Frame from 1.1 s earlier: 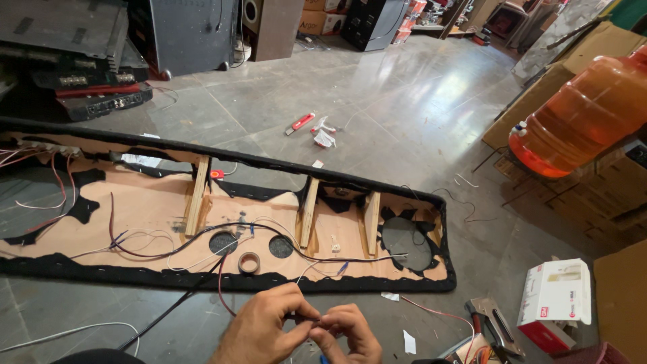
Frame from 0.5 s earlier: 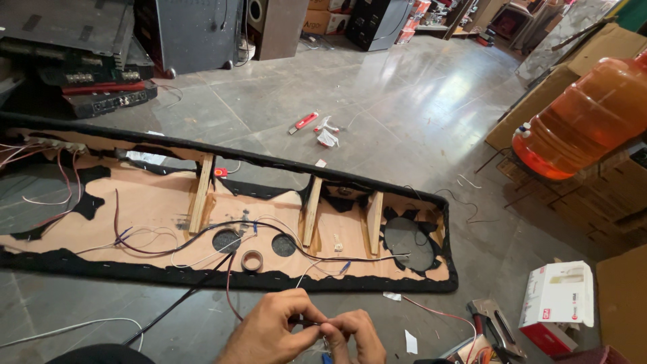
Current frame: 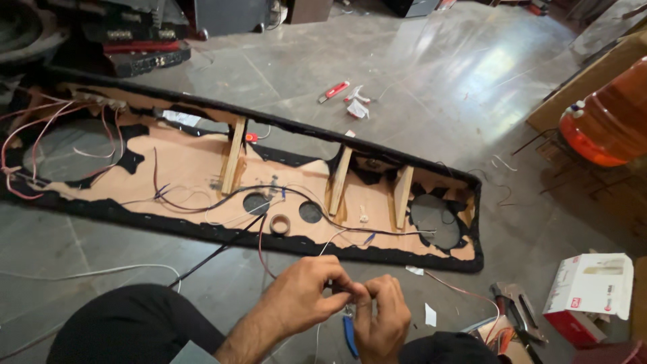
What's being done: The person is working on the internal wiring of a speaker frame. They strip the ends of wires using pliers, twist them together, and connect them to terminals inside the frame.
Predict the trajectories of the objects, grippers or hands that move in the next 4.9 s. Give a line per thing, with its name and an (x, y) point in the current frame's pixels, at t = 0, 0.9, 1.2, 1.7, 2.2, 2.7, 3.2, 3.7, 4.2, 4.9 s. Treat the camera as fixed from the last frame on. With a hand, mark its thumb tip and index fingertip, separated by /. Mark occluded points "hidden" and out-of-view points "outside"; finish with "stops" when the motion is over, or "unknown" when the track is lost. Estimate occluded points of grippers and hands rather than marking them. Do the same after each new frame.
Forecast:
dark red speaker wire bunched with white wire: (266, 268) (264, 261) (262, 261) (261, 261) (262, 261) (264, 261) (270, 255) (271, 254) (275, 257) (276, 260)
left hand: (351, 296)/(341, 292) (347, 292)/(341, 286) (347, 289)/(341, 284) (346, 290)/(340, 285) (346, 290)/(343, 283) (350, 290)/(345, 287) (351, 291)/(346, 285) (349, 291)/(347, 281) (354, 289)/(349, 285) (355, 297)/(349, 290)
right hand: (358, 283)/(365, 292) (359, 278)/(363, 296) (352, 284)/(359, 284) (351, 285)/(360, 284) (352, 285)/(361, 286) (360, 283)/(362, 289) (365, 283)/(365, 288) (368, 283)/(368, 289) (379, 281)/(376, 289) (379, 282)/(377, 290)

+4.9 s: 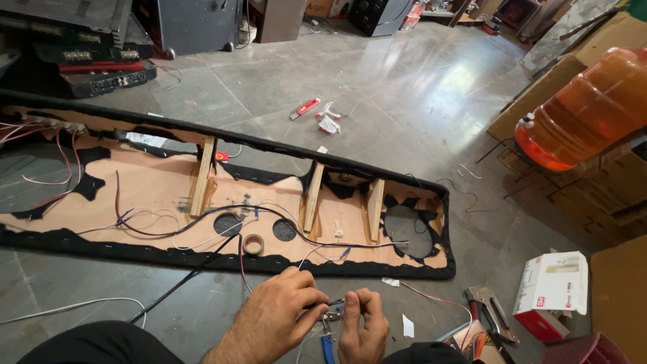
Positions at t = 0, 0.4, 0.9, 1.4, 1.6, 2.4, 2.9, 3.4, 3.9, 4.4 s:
dark red speaker wire bunched with white wire: (245, 280) (245, 280) (245, 280) (308, 265) (292, 227) (357, 248) (227, 215) (157, 222) (133, 210) (117, 205)
left hand: (325, 312)/(320, 306) (326, 315)/(322, 306) (325, 317)/(322, 307) (313, 274)/(309, 264) (295, 238)/(293, 234) (413, 284)/(442, 265) (150, 114)/(144, 98) outside (16, 182)/(11, 184) (21, 188)/(16, 188)
right hand: (350, 294)/(349, 303) (351, 294)/(350, 303) (351, 294)/(350, 302) (354, 294)/(347, 298) (357, 289)/(353, 288) (354, 267)/(338, 245) (275, 255)/(233, 247) (208, 231)/(197, 239) (180, 221)/(185, 216) (159, 207)/(157, 204)

